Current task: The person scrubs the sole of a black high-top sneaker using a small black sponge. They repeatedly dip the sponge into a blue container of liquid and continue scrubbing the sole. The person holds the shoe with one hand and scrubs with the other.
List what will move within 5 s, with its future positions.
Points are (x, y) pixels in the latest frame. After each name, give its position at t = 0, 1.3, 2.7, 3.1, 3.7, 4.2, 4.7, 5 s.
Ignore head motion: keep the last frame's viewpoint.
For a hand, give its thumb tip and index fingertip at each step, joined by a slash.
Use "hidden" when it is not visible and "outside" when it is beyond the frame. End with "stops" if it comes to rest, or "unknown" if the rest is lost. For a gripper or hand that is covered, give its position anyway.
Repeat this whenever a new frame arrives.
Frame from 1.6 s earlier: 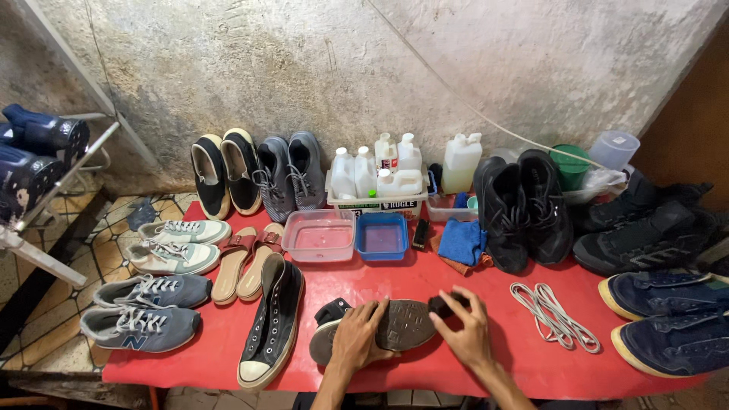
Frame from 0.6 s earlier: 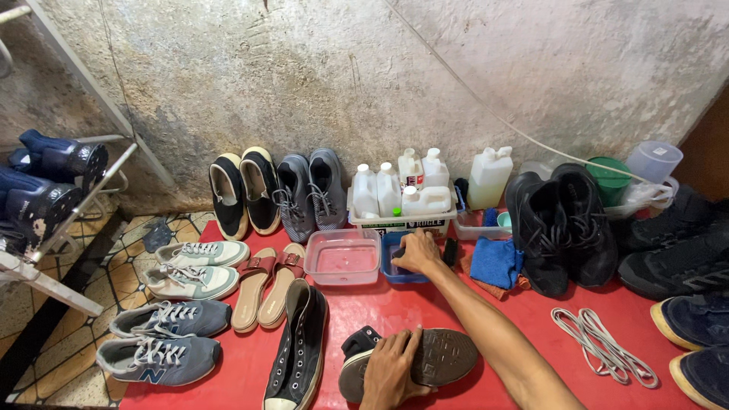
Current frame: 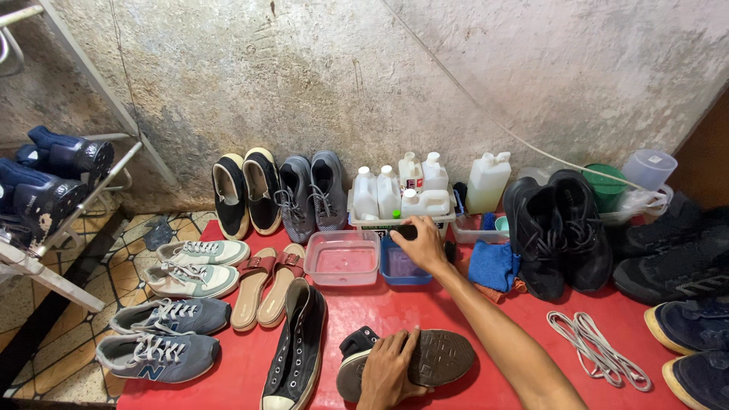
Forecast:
black high-top sneaker: (407, 361) (423, 361) stops
small black scrubbing sponge: (404, 232) (446, 331) (439, 359) (443, 351) (444, 366) (459, 344) (447, 379) (446, 382)
left hand: (429, 394)/(418, 327) (422, 390)/(412, 345) (425, 389)/(410, 338) stops
right hand: (393, 233)/(402, 227) (451, 323)/(449, 319) (425, 382)/(425, 348) (426, 373)/(430, 333) (430, 391)/(428, 362) (440, 357)/(447, 330) (436, 402)/(433, 373) (435, 408)/(432, 380)

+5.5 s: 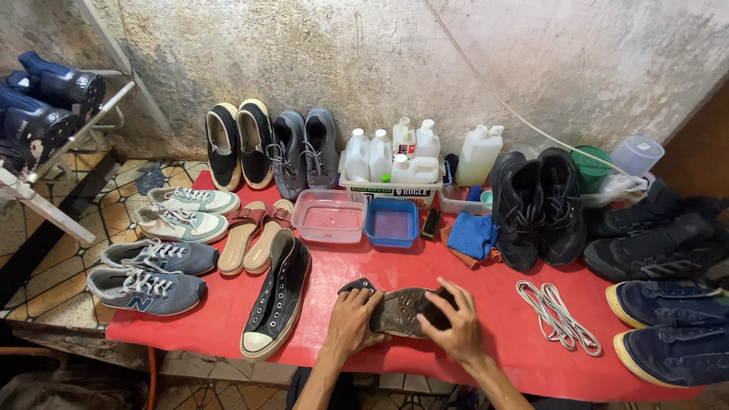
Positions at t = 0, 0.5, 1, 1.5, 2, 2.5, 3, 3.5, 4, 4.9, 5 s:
small black scrubbing sponge: (436, 309) (420, 341) (432, 306) (411, 307) (404, 308) (402, 308) (412, 294) (394, 319) (416, 305) (403, 327) (422, 303)
right hand: (420, 317)/(427, 293) (405, 362)/(408, 337) (415, 312)/(422, 292) (395, 315)/(400, 295) (389, 320)/(394, 298) (386, 315)/(390, 296) (397, 303)/(401, 282) (378, 333)/(382, 314) (399, 312)/(404, 292) (394, 343)/(393, 323) (406, 311)/(411, 290)

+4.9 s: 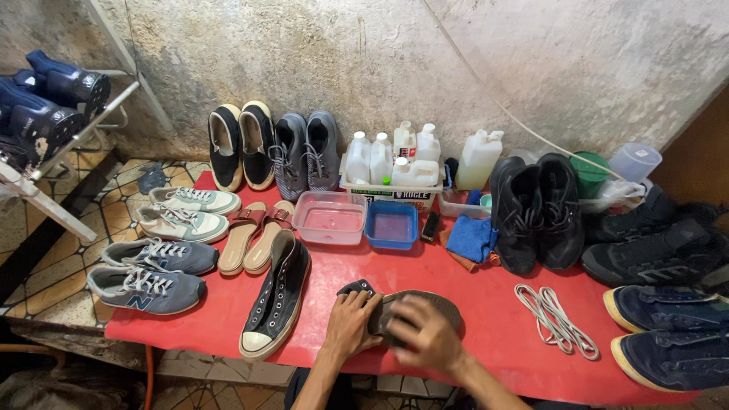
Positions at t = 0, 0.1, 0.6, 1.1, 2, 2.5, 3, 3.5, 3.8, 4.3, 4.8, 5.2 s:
small black scrubbing sponge: (402, 329) (422, 305) (406, 335) (427, 318) (403, 332) (411, 301) (388, 318) (408, 295) (408, 294) (399, 310) (416, 309) (411, 318)
right hand: (393, 345)/(392, 324) (405, 313)/(411, 292) (395, 352)/(395, 331) (411, 328)/(415, 307) (389, 347)/(393, 327) (393, 307)/(400, 285) (377, 333)/(378, 313) (394, 299)/(402, 279) (393, 298)/(402, 279) (381, 321)/(385, 300) (405, 307)/(410, 294) (396, 323)/(401, 305)

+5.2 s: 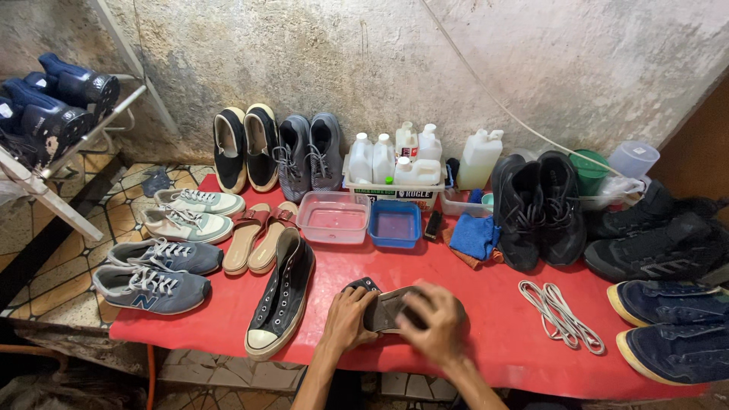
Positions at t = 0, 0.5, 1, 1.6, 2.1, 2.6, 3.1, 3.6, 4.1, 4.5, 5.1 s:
small black scrubbing sponge: (416, 311) (406, 322) (416, 309) (404, 319) (417, 304) (412, 311) (425, 311) (425, 309) (404, 305) (412, 287) (410, 286)
right hand: (400, 317)/(406, 299) (395, 336)/(394, 315) (398, 318)/(403, 298) (389, 332)/(392, 313) (400, 309)/(406, 292) (396, 318)/(399, 301) (409, 319)/(414, 301) (408, 314)/(417, 297) (387, 311)/(393, 294) (398, 287)/(407, 274) (396, 285)/(405, 270)

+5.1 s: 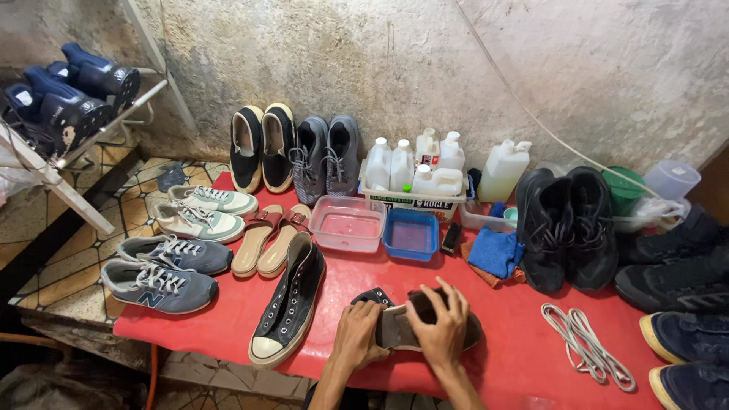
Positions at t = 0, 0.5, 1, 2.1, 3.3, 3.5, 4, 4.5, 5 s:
small black scrubbing sponge: (426, 304) (406, 326) (414, 318) (444, 330) (458, 338) (437, 355) (451, 322) (407, 332) (416, 314)
right hand: (412, 302)/(422, 287) (391, 327)/(397, 306) (399, 317)/(405, 301) (428, 332)/(435, 315) (442, 341)/(458, 325) (419, 362)/(428, 342) (434, 322)/(445, 306) (393, 346)/(395, 327) (399, 323)/(404, 303)

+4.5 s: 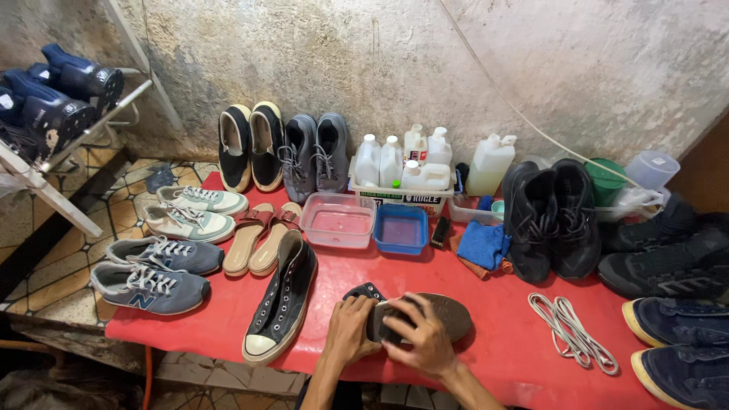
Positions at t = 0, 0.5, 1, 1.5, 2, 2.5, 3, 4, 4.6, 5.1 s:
black high-top sneaker: (399, 319) (400, 319) (401, 320) (400, 320) (397, 315) (391, 317) (374, 281) (404, 310) (404, 310) (403, 321)
small black scrubbing sponge: (398, 325) (406, 307) (398, 323) (443, 300) (445, 347) (432, 372) (438, 363) (474, 354) (473, 336) (469, 256)
left hand: (382, 344)/(378, 307) (380, 348)/(377, 307) (382, 345)/(377, 307) (374, 350)/(377, 302) (349, 313)/(349, 281) (391, 297)/(331, 311) (383, 298)/(345, 279) (429, 338)/(433, 264) (406, 343)/(399, 294) (395, 357)/(394, 302)
right hand: (384, 339)/(386, 321) (390, 317)/(394, 297) (386, 335)/(389, 317) (438, 296)/(433, 272) (441, 341)/(432, 315) (417, 383)/(421, 336) (429, 377)/(426, 331) (477, 361)/(474, 341) (485, 337)/(477, 319) (481, 244)/(469, 238)

